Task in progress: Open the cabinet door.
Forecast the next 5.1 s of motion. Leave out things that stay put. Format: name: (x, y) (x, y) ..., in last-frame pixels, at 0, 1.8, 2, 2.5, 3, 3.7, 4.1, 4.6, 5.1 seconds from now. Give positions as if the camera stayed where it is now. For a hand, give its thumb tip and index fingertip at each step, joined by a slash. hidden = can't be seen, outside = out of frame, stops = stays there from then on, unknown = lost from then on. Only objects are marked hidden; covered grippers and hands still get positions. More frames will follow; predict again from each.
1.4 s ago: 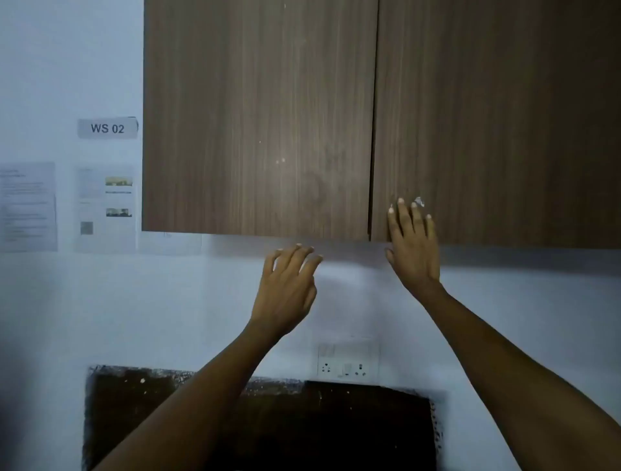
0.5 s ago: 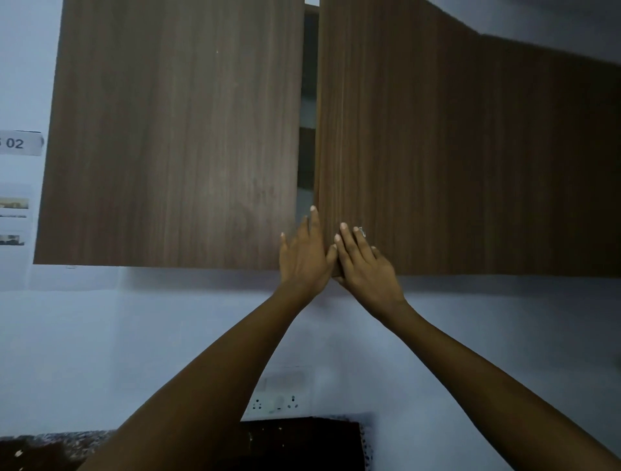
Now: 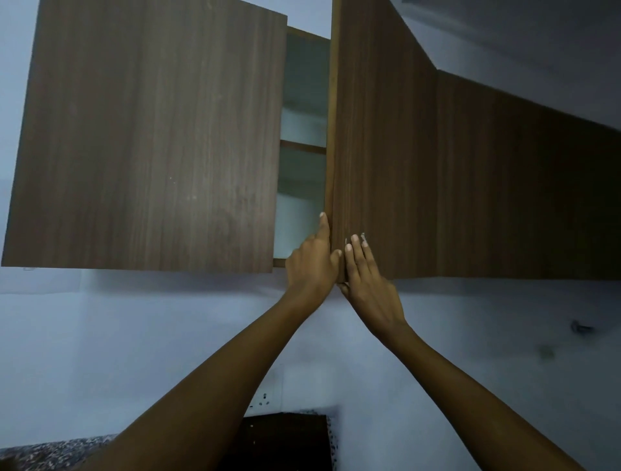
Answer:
wooden cabinet door, right-hinged: (384, 151) (598, 157) (596, 156) (598, 157) (460, 165) stops
wooden cabinet door, left-hinged: (150, 131) (150, 131) (150, 131) (150, 131) (150, 131) (150, 131) (163, 125) (162, 130) (170, 129)
left hand: (338, 243)/(319, 204) outside outside outside (499, 292)/(490, 279) (262, 302)/(267, 278) (277, 268)/(264, 233) (278, 258)/(257, 224) (279, 257)/(259, 222)

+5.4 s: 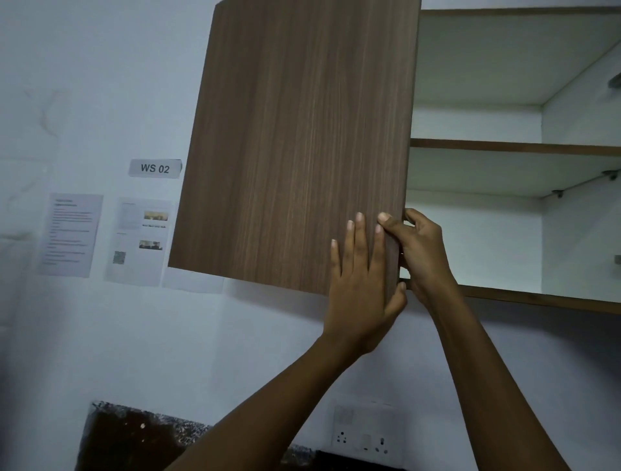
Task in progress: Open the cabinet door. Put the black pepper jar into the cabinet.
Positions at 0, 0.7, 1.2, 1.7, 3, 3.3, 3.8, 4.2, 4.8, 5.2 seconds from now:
wooden cabinet door, left-hinged: (298, 141) (231, 96) (122, 59) (73, 45) (98, 192) stops
left hand: (401, 278)/(375, 224) (290, 261)/(256, 178) outside outside outside outside outside outside unknown
right hand: (381, 212)/(377, 212) (275, 160)/(289, 170) outside outside outside outside outside outside outside outside

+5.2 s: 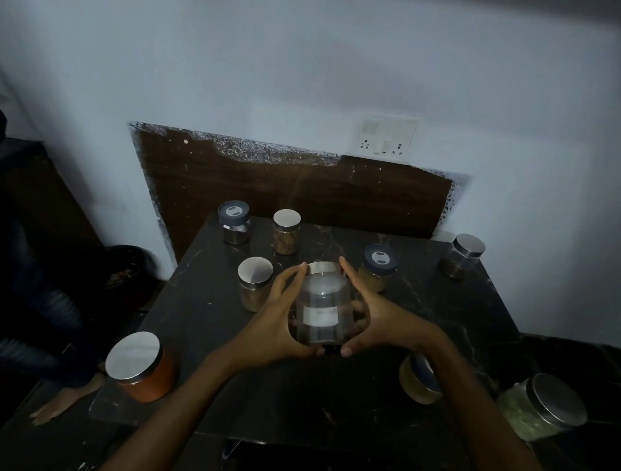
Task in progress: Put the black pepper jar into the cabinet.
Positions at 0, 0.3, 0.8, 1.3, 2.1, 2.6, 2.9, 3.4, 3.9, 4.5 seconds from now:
black pepper glass jar: (324, 305) (337, 297) (338, 289) (342, 287) (343, 282) (345, 275) (365, 222) (434, 15) outside outside
left hand: (327, 351)/(311, 260) (340, 351)/(330, 252) (341, 347)/(326, 237) (341, 344)/(324, 239) (349, 333)/(329, 232) (343, 329)/(327, 224) (356, 278)/(340, 172) (406, 97)/outside outside outside
right hand: (343, 351)/(338, 258) (335, 347)/(340, 249) (341, 338)/(348, 244) (356, 343)/(354, 243) (347, 334)/(355, 233) (357, 332)/(362, 230) (371, 286)/(382, 173) (411, 100)/outside outside outside

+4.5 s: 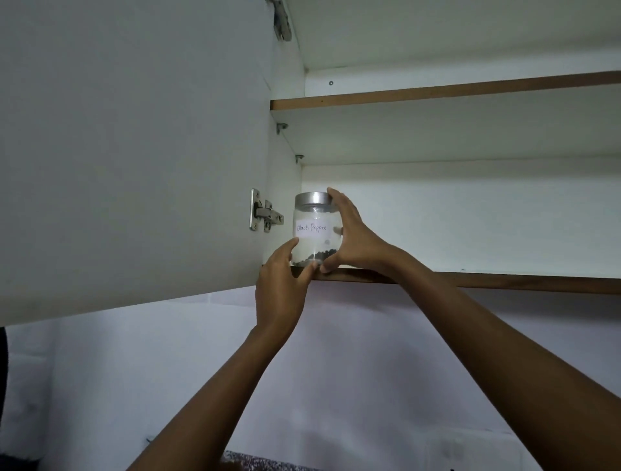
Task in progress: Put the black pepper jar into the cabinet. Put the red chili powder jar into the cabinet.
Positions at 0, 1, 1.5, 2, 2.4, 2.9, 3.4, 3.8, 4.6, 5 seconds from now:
left hand: (315, 260)/(296, 235) (308, 368)/(316, 335) outside unknown
right hand: (317, 267)/(328, 192) (325, 298)/(335, 265) outside unknown

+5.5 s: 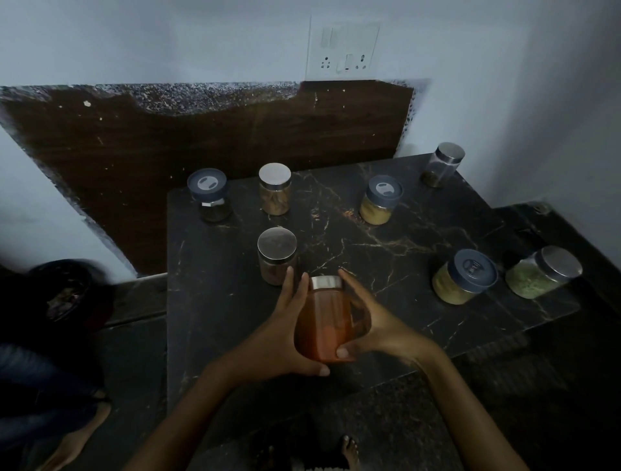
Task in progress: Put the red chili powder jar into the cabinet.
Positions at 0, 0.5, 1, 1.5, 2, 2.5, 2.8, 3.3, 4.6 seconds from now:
red chili powder jar: (325, 320) (331, 317) (324, 308) (321, 290) outside hidden hidden outside hidden
left hand: (328, 372)/(305, 270) (333, 367)/(313, 265) (327, 357)/(302, 257) (324, 344)/(307, 235) (361, 119)/outside outside unknown
right hand: (334, 357)/(333, 272) (347, 363)/(342, 270) (340, 355)/(346, 256) (329, 338)/(352, 234) (359, 126)/outside unknown

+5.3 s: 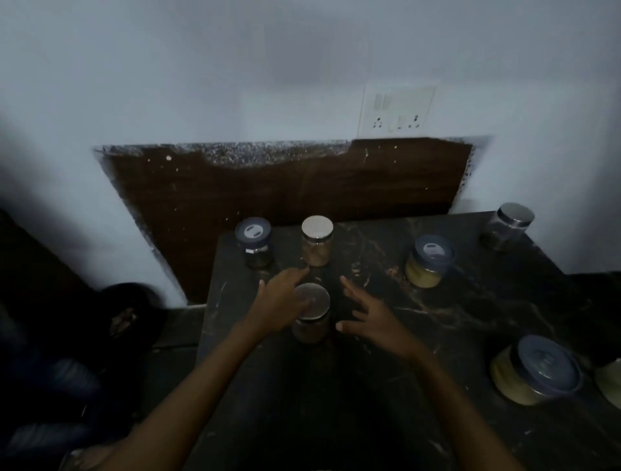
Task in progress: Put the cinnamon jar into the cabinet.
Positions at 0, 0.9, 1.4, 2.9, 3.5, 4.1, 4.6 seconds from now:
cinnamon glass jar: (311, 313) (331, 333) (346, 333) (357, 325) (358, 318) (358, 311) (358, 307)
left hand: (312, 300)/(308, 265) (330, 303)/(329, 290) (341, 361)/(324, 283) (363, 370)/(343, 283) (365, 363)/(342, 275) (359, 356)/(340, 270) (356, 352)/(338, 263)
right hand: (335, 327)/(339, 277) (341, 375)/(344, 281) (357, 381)/(353, 289) (367, 376)/(363, 276) (372, 370)/(366, 274) (374, 363)/(367, 267) (371, 354)/(367, 258)

